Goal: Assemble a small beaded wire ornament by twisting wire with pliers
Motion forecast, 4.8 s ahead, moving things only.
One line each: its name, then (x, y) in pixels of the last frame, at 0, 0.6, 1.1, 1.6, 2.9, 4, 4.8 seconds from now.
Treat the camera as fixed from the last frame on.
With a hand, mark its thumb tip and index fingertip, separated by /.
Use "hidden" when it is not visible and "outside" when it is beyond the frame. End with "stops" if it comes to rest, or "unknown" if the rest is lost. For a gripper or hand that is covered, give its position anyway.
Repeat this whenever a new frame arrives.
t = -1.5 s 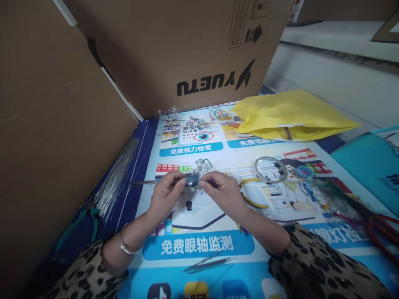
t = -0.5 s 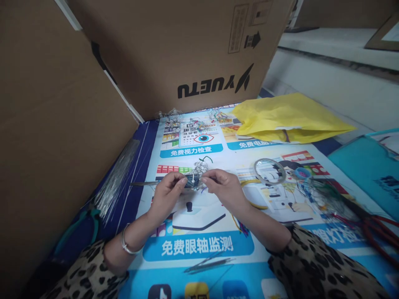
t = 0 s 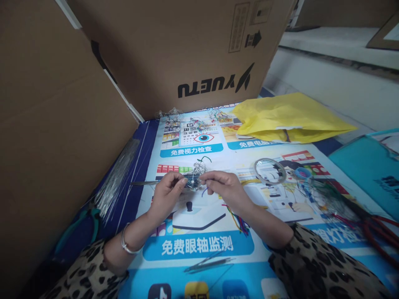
left hand: (185, 180)/(184, 183) (185, 179)/(184, 183) (186, 180)/(183, 183) (184, 182)/(184, 174) (186, 186)/(186, 182) (182, 182)/(183, 177) (185, 191)/(191, 183)
right hand: (205, 182)/(200, 179) (202, 183)/(201, 180) (202, 183)/(201, 179) (202, 184)/(201, 179) (200, 189)/(196, 184) (199, 189)/(197, 189) (199, 189)/(200, 193)

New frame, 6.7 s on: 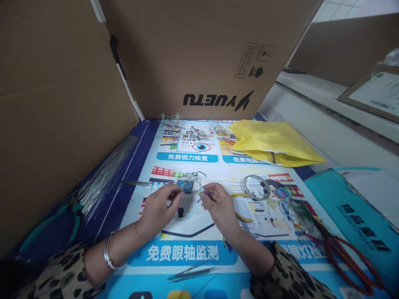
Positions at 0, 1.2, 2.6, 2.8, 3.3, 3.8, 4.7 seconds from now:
left hand: (180, 195)/(181, 191) (173, 192)/(177, 190) (181, 202)/(190, 199) (183, 204)/(192, 201) (182, 206)/(190, 204) (182, 206)/(189, 204) (185, 208)/(192, 208)
right hand: (201, 192)/(204, 189) (200, 195)/(198, 192) (195, 201)/(188, 195) (195, 202)/(188, 197) (197, 200)/(189, 196) (197, 198)/(191, 195) (199, 197)/(192, 192)

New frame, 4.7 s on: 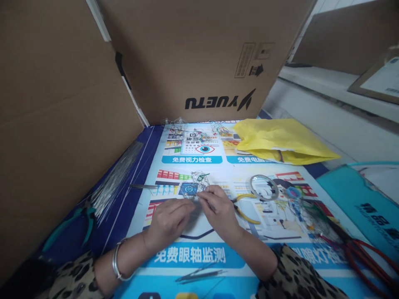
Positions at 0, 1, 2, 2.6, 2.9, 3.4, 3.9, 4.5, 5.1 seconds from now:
left hand: (189, 210)/(196, 210) (187, 206)/(191, 199) (187, 182)/(185, 194) (187, 184)/(187, 189) (188, 184)/(187, 188) (188, 185)/(187, 190) (187, 185)/(185, 191) (187, 186)/(185, 193) (189, 188)/(187, 189)
right hand: (203, 198)/(196, 194) (204, 200)/(195, 198) (203, 202)/(193, 201) (203, 204)/(193, 203) (203, 204)/(193, 203) stops

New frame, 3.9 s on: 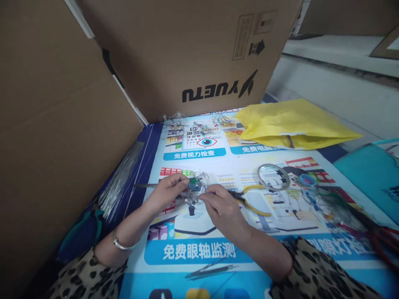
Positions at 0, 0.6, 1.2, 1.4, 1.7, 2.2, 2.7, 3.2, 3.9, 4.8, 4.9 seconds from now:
left hand: (189, 182)/(188, 187) (189, 182)/(188, 189) (191, 184)/(190, 186) (191, 185)/(189, 185) (190, 185)/(188, 184) (189, 182)/(189, 183) (192, 190)/(191, 187) (191, 189)/(189, 189) (184, 188)/(184, 185) (185, 192)/(183, 193) (185, 190)/(182, 193)

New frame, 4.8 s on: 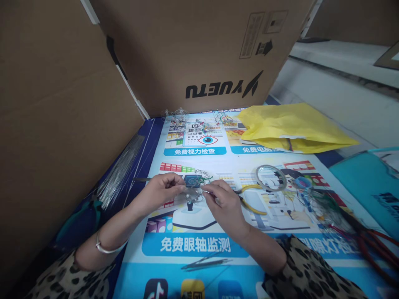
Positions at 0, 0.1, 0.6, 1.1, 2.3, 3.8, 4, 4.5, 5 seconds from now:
left hand: (186, 187)/(183, 189) (185, 185)/(182, 188) (184, 181)/(178, 186) (184, 180)/(176, 183) (183, 179)/(178, 185) (179, 182)/(181, 183) (180, 183)/(182, 182) (187, 207)/(181, 194) (181, 199)/(182, 197)

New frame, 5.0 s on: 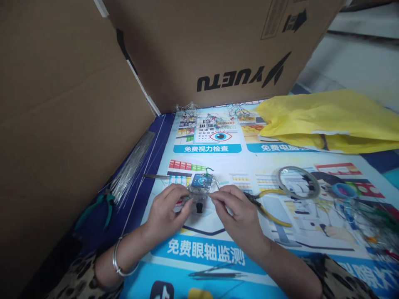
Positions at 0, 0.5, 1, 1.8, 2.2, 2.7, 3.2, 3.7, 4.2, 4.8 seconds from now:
small silver wire ornament: (200, 190) (200, 191) (202, 192) (211, 191) (216, 190) (218, 189) (217, 190) (213, 189) (214, 188) (215, 192)
left hand: (189, 201)/(191, 199) (189, 202)/(193, 202) (193, 207)/(197, 206) (204, 206)/(211, 201) (209, 200)/(214, 196) (209, 201)/(214, 199) (208, 200)/(207, 199) (207, 195)/(201, 195) (210, 195)/(202, 195) (212, 203)/(215, 195)
right hand: (218, 200)/(209, 196) (218, 201)/(208, 196) (216, 204)/(207, 198) (218, 198)/(214, 192) (221, 198)/(220, 191) (223, 208)/(212, 208) (215, 217)/(211, 217) (219, 211)/(206, 209) (221, 199)/(218, 202) (220, 196)/(216, 196)

